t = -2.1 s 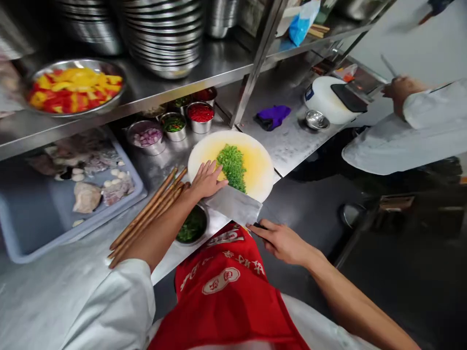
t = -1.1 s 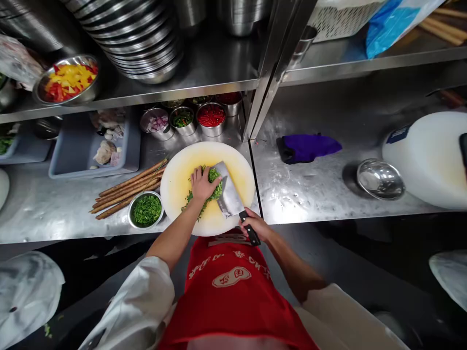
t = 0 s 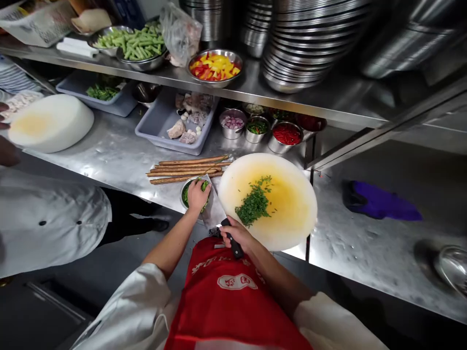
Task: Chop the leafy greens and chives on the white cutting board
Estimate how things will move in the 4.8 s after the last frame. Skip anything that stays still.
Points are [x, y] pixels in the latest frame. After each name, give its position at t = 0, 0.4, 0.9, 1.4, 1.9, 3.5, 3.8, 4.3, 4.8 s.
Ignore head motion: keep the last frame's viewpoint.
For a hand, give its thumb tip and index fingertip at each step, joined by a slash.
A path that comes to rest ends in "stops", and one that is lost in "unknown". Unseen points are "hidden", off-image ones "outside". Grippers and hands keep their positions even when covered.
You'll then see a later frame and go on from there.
cleaver with black handle: [217, 207] [209, 213] [212, 215] [277, 222] [305, 204] [265, 233] [248, 231] [230, 225] [214, 222]
pile of chopped greens: [254, 204] [254, 204] [254, 204] [254, 204] [254, 204] [257, 209] [252, 202] [222, 195] [200, 191]
left hand: [210, 184]/[206, 181] [212, 194]/[210, 187] [207, 189]/[210, 187] [209, 191]/[210, 190] [245, 184]/[237, 174] [259, 225]/[259, 200] [261, 215]/[258, 198] [231, 201]/[223, 189] [212, 198]/[207, 189]
right hand: [219, 228]/[225, 223] [207, 226]/[214, 221] [217, 236]/[221, 229] [281, 259]/[282, 259] [310, 225]/[315, 231] [261, 253]/[262, 261] [243, 248]/[244, 254] [230, 244]/[230, 243] [213, 239]/[216, 240]

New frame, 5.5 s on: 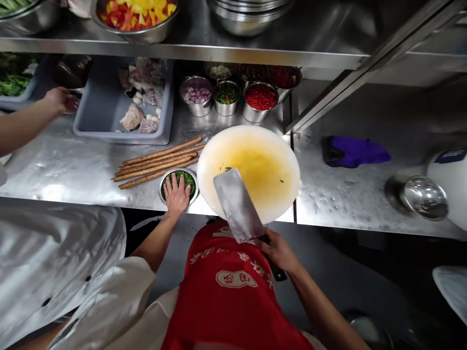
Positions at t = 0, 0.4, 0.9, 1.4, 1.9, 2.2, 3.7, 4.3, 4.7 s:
cleaver with black handle: [240, 209] [283, 194] [294, 200] [257, 181] [254, 193] [235, 199] [275, 166] [259, 163] [259, 163]
pile of chopped greens: [182, 182] [182, 181] [178, 186] [178, 186] [178, 186] [178, 186] [178, 186] [176, 195] [179, 202]
steel bowl of chopped greens: [179, 188] [179, 188] [179, 188] [179, 188] [179, 188] [179, 188] [179, 188] [176, 197] [179, 204]
left hand: [189, 185]/[182, 175] [185, 182]/[183, 177] [173, 179]/[174, 178] [220, 174]/[213, 166] [232, 182]/[229, 177] [215, 180]/[216, 178] unknown
right hand: [254, 239]/[252, 236] [295, 220]/[299, 226] [305, 223]/[306, 229] [270, 204]/[272, 205] [265, 215]/[267, 216] [245, 222]/[247, 223] [287, 209]/[280, 185] [219, 204]/[214, 203] [193, 208]/[197, 210]

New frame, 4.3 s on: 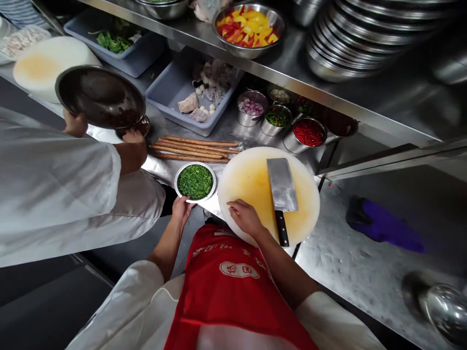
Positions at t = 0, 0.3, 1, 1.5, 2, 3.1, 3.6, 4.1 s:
pile of chopped greens: [195, 182] [195, 189] [219, 199] [242, 204] [251, 207] [245, 204] stops
steel bowl of chopped greens: [195, 183] [195, 191] [219, 201] [238, 205] [248, 207] [245, 206] stops
left hand: [191, 197]/[187, 192] [187, 205]/[186, 201] [201, 201]/[198, 202] [247, 210]/[250, 194] [257, 210]/[261, 202] [236, 204]/[234, 195] unknown
right hand: [231, 208]/[226, 205] [206, 200]/[208, 203] [234, 214]/[231, 213] [248, 222]/[245, 217] [254, 221]/[252, 216] [254, 220]/[254, 217] [257, 233]/[256, 229] [260, 248]/[256, 245]

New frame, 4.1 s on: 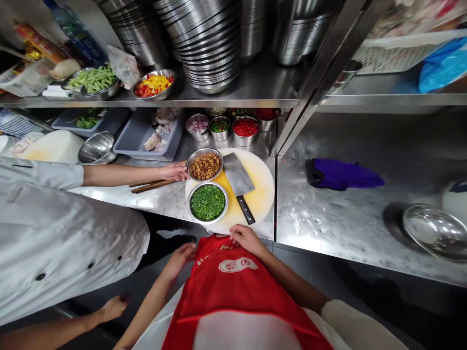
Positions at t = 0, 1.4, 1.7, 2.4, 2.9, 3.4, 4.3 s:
pile of chopped greens: [207, 202] [229, 199] [227, 188] [229, 202] [236, 197] [229, 195] [193, 180]
steel bowl of chopped greens: [207, 203] [229, 199] [227, 189] [229, 202] [236, 198] [229, 196] [193, 181]
steel bowl of brown fried pieces: [205, 165] [203, 169] [204, 169] [206, 171] [203, 172] [197, 190] [185, 192]
left hand: [191, 238]/[191, 239] [198, 185]/[201, 189] [209, 237]/[212, 235] [193, 183]/[195, 185] [203, 188]/[204, 185] [199, 206]/[200, 203] [198, 238]/[208, 236]
right hand: [232, 235]/[229, 233] [241, 213]/[240, 211] [237, 203]/[238, 203] [240, 216]/[240, 216] [246, 215]/[248, 214] [242, 212]/[245, 212] [209, 189]/[217, 194]

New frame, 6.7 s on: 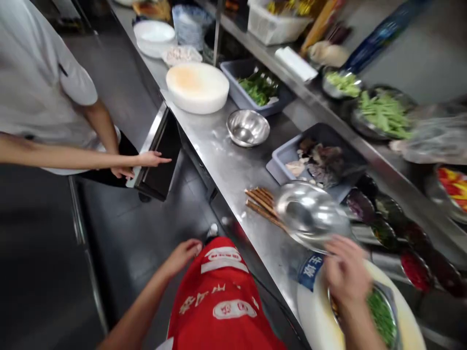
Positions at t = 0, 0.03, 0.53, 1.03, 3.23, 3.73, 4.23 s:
empty shallow steel bowl: [282, 209] [282, 209] [167, 212] [185, 187] [188, 177] [209, 199] [208, 192]
metal tray with green packets: hidden hidden hidden [190, 155] hidden [197, 149] [196, 147]
left hand: [202, 244]/[204, 245] [199, 233]/[202, 235] [162, 209]/[162, 206] [179, 183]/[181, 184] unknown

